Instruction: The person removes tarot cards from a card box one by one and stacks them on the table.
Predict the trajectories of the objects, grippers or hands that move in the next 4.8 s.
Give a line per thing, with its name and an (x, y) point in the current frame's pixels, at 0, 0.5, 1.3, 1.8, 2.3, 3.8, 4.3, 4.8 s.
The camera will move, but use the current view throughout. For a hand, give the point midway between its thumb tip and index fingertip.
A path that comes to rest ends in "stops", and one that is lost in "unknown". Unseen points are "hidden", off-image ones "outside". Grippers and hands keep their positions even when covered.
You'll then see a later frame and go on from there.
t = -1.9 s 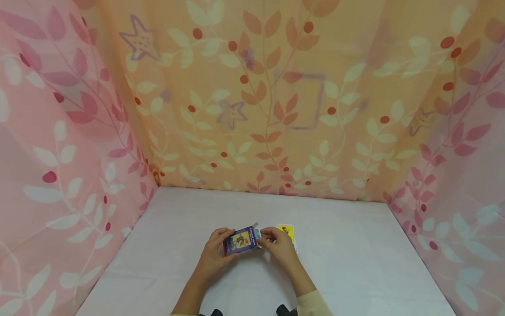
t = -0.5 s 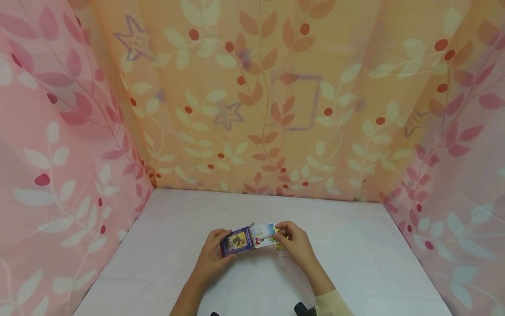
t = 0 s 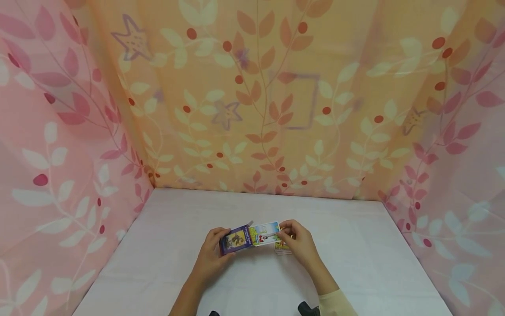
tarot card with blue sky and green field: (265, 233) (268, 232) (277, 235) (280, 233) (281, 234) (283, 236) stops
right hand: (278, 232) (283, 228) (287, 223) (286, 218) (285, 219) (285, 223) stops

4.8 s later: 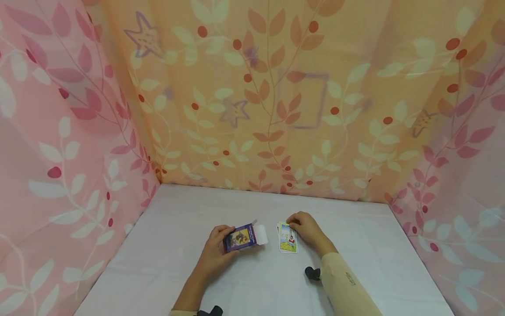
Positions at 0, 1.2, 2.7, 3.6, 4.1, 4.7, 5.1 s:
right hand: (288, 225) (284, 223) (264, 234) (256, 238) (255, 238) (256, 239) (260, 237)

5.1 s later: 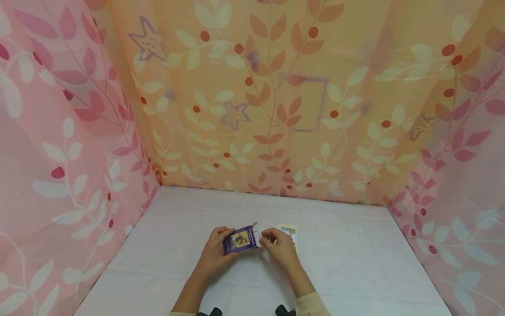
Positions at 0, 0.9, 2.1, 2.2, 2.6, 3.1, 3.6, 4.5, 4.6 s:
white tarot card with red-robed figure: (258, 235) (259, 234) (264, 233) (264, 233) (267, 232) (274, 231) (282, 230) (291, 235) (290, 235)
right hand: (260, 239) (267, 233) (276, 231) (277, 230) (283, 229) (290, 226) (296, 222) stops

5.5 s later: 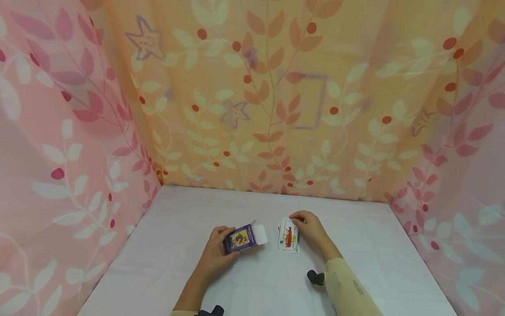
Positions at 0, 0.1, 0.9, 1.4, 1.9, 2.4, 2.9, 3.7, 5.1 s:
right hand: (292, 220) (291, 221) (290, 223) (289, 223) (289, 224) (291, 219) (288, 225) (272, 232) (261, 238)

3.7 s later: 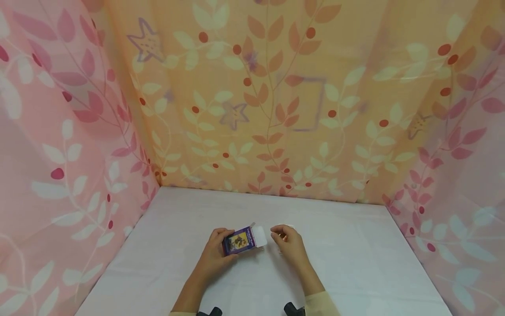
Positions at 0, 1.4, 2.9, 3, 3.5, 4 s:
right hand: (271, 234) (259, 239) (257, 241) (257, 240) (261, 238) (264, 236)

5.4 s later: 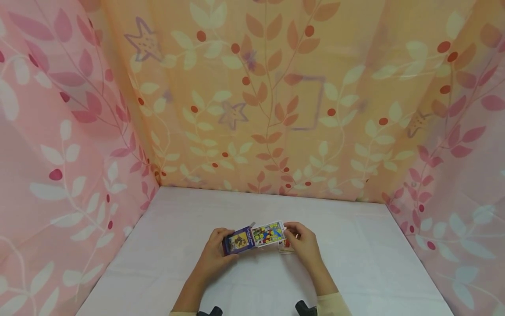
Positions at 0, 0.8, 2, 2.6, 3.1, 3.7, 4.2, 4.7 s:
multicolored tarot card: (268, 233) (278, 233) (289, 237) (288, 237) (287, 237) (286, 237) (285, 237) (286, 233)
right hand: (283, 230) (292, 225) (293, 221) (290, 223) stops

